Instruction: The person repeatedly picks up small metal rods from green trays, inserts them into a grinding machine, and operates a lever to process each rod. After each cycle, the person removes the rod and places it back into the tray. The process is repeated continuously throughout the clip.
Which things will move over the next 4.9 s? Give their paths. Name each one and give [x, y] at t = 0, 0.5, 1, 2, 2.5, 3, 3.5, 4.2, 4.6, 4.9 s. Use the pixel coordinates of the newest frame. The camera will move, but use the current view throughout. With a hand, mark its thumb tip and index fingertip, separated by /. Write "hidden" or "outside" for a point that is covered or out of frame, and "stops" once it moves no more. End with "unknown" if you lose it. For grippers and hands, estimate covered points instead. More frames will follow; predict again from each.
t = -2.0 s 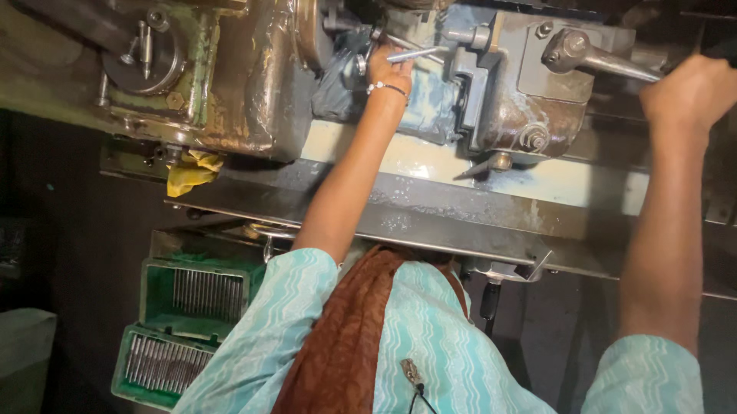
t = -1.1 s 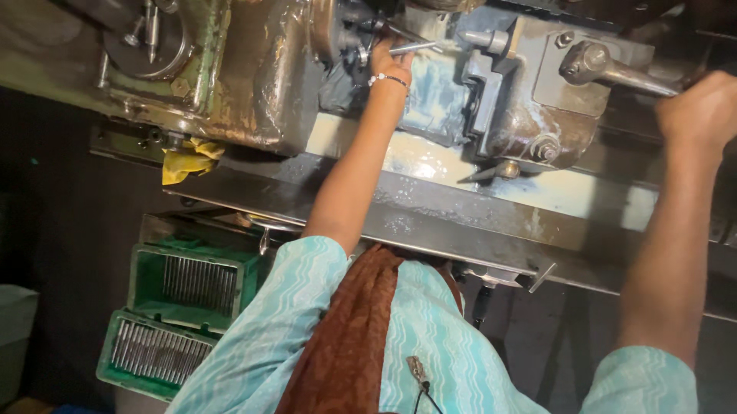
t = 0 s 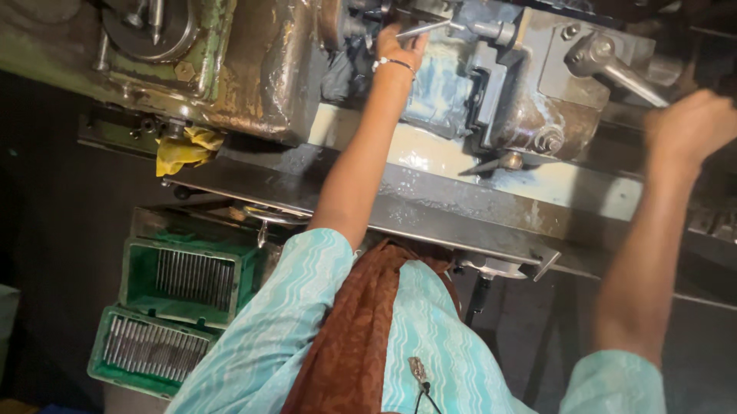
small steel rod: [421, 30] [418, 33] [390, 62] [247, 280] [240, 291] [237, 278] [221, 310] [267, 281] [278, 313] [293, 302]
small steel rod: [428, 17] [420, 20] outside outside hidden hidden hidden hidden hidden hidden
round steel clamp collar: [380, 44] [367, 38] [352, 32] [249, 276] [274, 294] [234, 276] [240, 300] [254, 272] [253, 290] [285, 241]
small metal key wrench: hidden hidden hidden hidden hidden [268, 246] [290, 270] [268, 274] [257, 277] [300, 235]
steel lever with black knob: [633, 83] [636, 77] [661, 55] hidden hidden hidden hidden hidden hidden hidden
left hand: [396, 15]/[403, 11] [394, 25]/[399, 17] [363, 16]/[375, 20] [255, 264]/[258, 270] [274, 283]/[267, 288] [238, 261]/[250, 272] [248, 285]/[240, 301] [250, 266]/[259, 267] [235, 276]/[253, 293] [266, 271]/[282, 274]
right hand: [669, 120]/[680, 116] [672, 109]/[707, 100] [534, 244]/[539, 240] [282, 246]/[282, 257] [303, 259]/[304, 268] [277, 244]/[279, 246] [287, 260]/[287, 266] [245, 271]/[256, 265] [256, 279]/[256, 270] [300, 238]/[302, 232]

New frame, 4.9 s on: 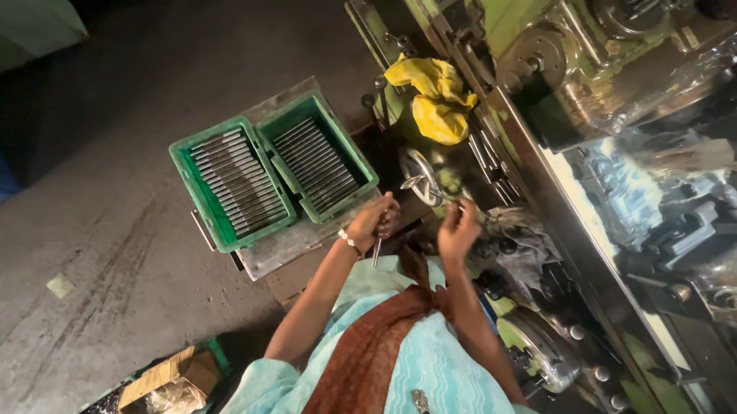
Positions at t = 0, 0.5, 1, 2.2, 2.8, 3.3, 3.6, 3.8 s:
small steel rod: [380, 236] [344, 153] hidden hidden hidden hidden hidden hidden
small steel rod: hidden hidden hidden [285, 198] [297, 203] [432, 238] [436, 250] [450, 245]
round steel clamp collar: [434, 192] [471, 252] hidden [463, 261] [465, 241] [466, 219] [472, 230] [476, 227]
small metal key wrench: [454, 201] [487, 261] hidden [480, 267] [485, 250] [490, 231] [495, 243] [495, 241]
left hand: [388, 194]/[393, 208] [349, 152]/[347, 144] unknown
right hand: [452, 204]/[457, 201] [487, 259]/[492, 260] [503, 321]/[508, 322] [478, 269]/[479, 265] [453, 255]/[457, 249] [499, 237]/[502, 233] [501, 246]/[503, 243] [499, 246]/[501, 245]

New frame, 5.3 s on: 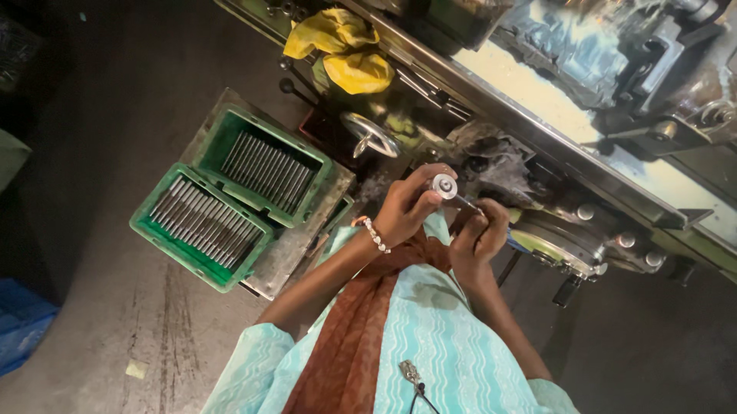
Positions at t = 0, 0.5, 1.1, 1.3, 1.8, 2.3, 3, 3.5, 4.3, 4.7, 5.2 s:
small steel rod: [662, 2] [662, 2] [662, 2] [662, 2] [662, 2] [662, 2] [662, 2] [662, 2] [662, 2] [548, 11] outside
small steel rod: [438, 190] [423, 201] [436, 168] [430, 174] [479, 135] [518, 107] [574, 87] [660, 43] outside [560, 11] outside
round steel clamp collar: [444, 185] [444, 200] [459, 132] [463, 136] [496, 116] [520, 98] [580, 69] [667, 33] hidden hidden outside
small metal key wrench: [470, 205] [459, 203] [488, 142] [489, 152] [513, 143] [565, 142] [602, 108] [686, 72] hidden hidden hidden
left hand: [441, 194]/[448, 174] [443, 213]/[447, 179] [446, 126]/[453, 141] [457, 117]/[454, 150] [519, 145]/[491, 124] [542, 133]/[509, 133] [601, 73]/[555, 100] [681, 50]/[629, 83] outside outside outside
right hand: [482, 214]/[481, 205] [468, 187]/[455, 194] [499, 145]/[500, 143] [499, 162]/[500, 157] [517, 159]/[525, 151] [565, 137]/[589, 156] [613, 105]/[604, 122] [701, 73]/[679, 92] outside outside outside

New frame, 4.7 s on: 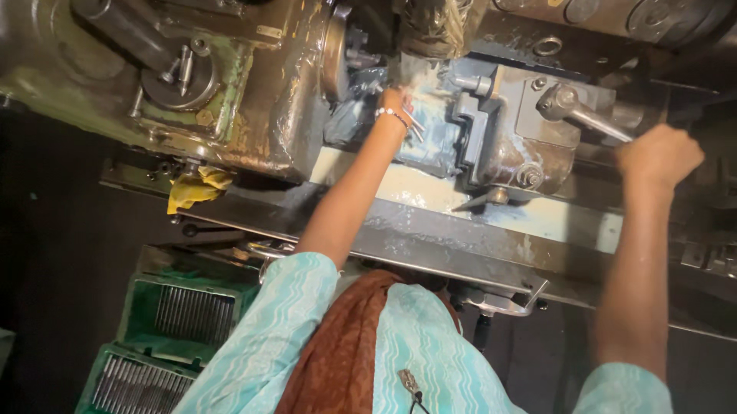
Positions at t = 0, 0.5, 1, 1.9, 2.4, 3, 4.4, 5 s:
small steel rod: [405, 117] [411, 89] [415, 88] [396, 95] [368, 98] [203, 320] [186, 350] [232, 367]
small steel rod: [407, 122] [416, 80] [417, 77] [409, 57] [409, 57] [409, 57] hidden hidden
round steel clamp collar: hidden [383, 70] [379, 73] [372, 49] [372, 49] [372, 49] hidden hidden
round steel clamp collar: [382, 92] [367, 100] [365, 98] [362, 93] [344, 81] hidden [242, 335] [224, 316]
steel lever with black knob: [602, 125] [605, 129] [598, 139] [599, 101] [599, 101] [599, 101] hidden hidden
left hand: [398, 79]/[403, 78] [390, 71]/[390, 66] [390, 74]/[391, 68] [382, 72]/[385, 66] [363, 64]/[368, 62] [225, 276]/[225, 274] [268, 309]/[265, 312] [255, 299]/[274, 310]
right hand: [634, 152]/[650, 153] [639, 149]/[657, 150] [626, 170]/[633, 168] [699, 243]/[703, 245] [497, 250]/[503, 242] [389, 256]/[391, 248] [287, 315]/[296, 326] [270, 305]/[274, 295]

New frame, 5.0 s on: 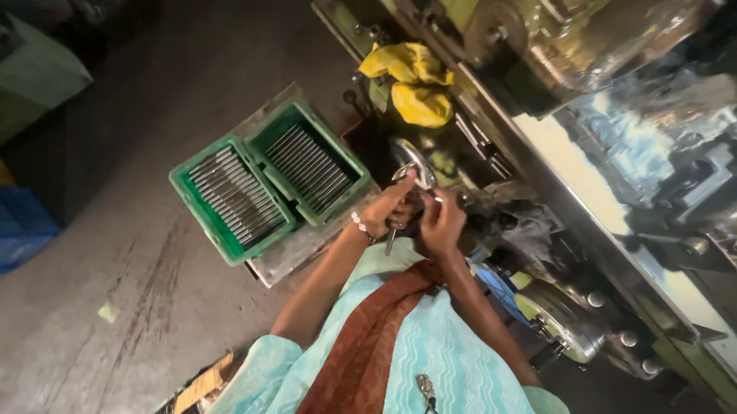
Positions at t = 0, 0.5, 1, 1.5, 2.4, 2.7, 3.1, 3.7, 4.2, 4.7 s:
small steel rod: [395, 223] [322, 161] [331, 154] hidden hidden hidden hidden hidden hidden hidden
small steel rod: hidden hidden hidden hidden hidden hidden hidden [444, 200] [414, 221] [450, 211]
small steel rod: hidden hidden hidden hidden [283, 202] [283, 197] [316, 186] [438, 191] [425, 210] [474, 202]
round steel clamp collar: [405, 176] [534, 229] [505, 245] [498, 242] [485, 239] [479, 229] [471, 209] [457, 177] [459, 193] [479, 199]
small metal key wrench: [431, 197] [549, 243] [524, 254] [514, 253] [505, 247] [498, 236] [489, 218] [472, 187] [470, 208] [491, 217]
left hand: [415, 181]/[415, 202] [335, 153]/[334, 135] [332, 154]/[334, 146] [318, 166]/[313, 144] [276, 206]/[250, 200] [278, 204]/[260, 193] [322, 178]/[314, 180] [450, 185]/[445, 192] [452, 177]/[452, 214] [479, 199]/[483, 198]
right hand: [428, 196]/[436, 191] [542, 238]/[546, 243] [519, 254]/[523, 253] [506, 250]/[509, 250] [501, 245]/[503, 242] [497, 236]/[497, 234] [465, 217]/[467, 215] [475, 188]/[474, 189] [472, 213]/[474, 208] [499, 222]/[499, 220]

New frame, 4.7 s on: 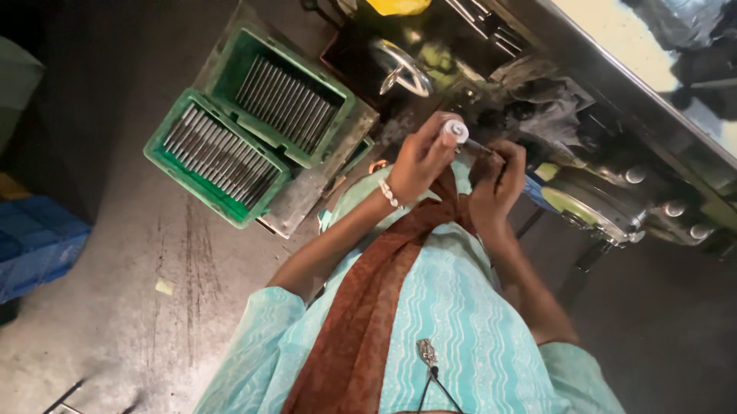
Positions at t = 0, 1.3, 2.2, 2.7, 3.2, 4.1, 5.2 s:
small steel rod: [449, 138] [472, 160] [514, 96] [549, 82] [555, 84] [629, 21] outside
small steel rod: [449, 138] [469, 159] [509, 95] [545, 82] [550, 84] [626, 21] outside
round steel clamp collar: [455, 132] [511, 128] [518, 82] [552, 71] [560, 75] [641, 7] outside
small metal key wrench: [480, 147] [538, 153] [597, 138] [599, 116] [584, 110] [677, 49] hidden
left hand: [454, 134]/[461, 128] [517, 101]/[482, 146] [548, 117]/[519, 124] [583, 95]/[554, 104] [575, 94]/[546, 117] [663, 12]/[606, 50] outside
right hand: [492, 151]/[491, 148] [552, 168]/[559, 153] [601, 143]/[634, 152] [613, 114]/[603, 138] [596, 124]/[580, 136] [693, 47]/[673, 65] outside

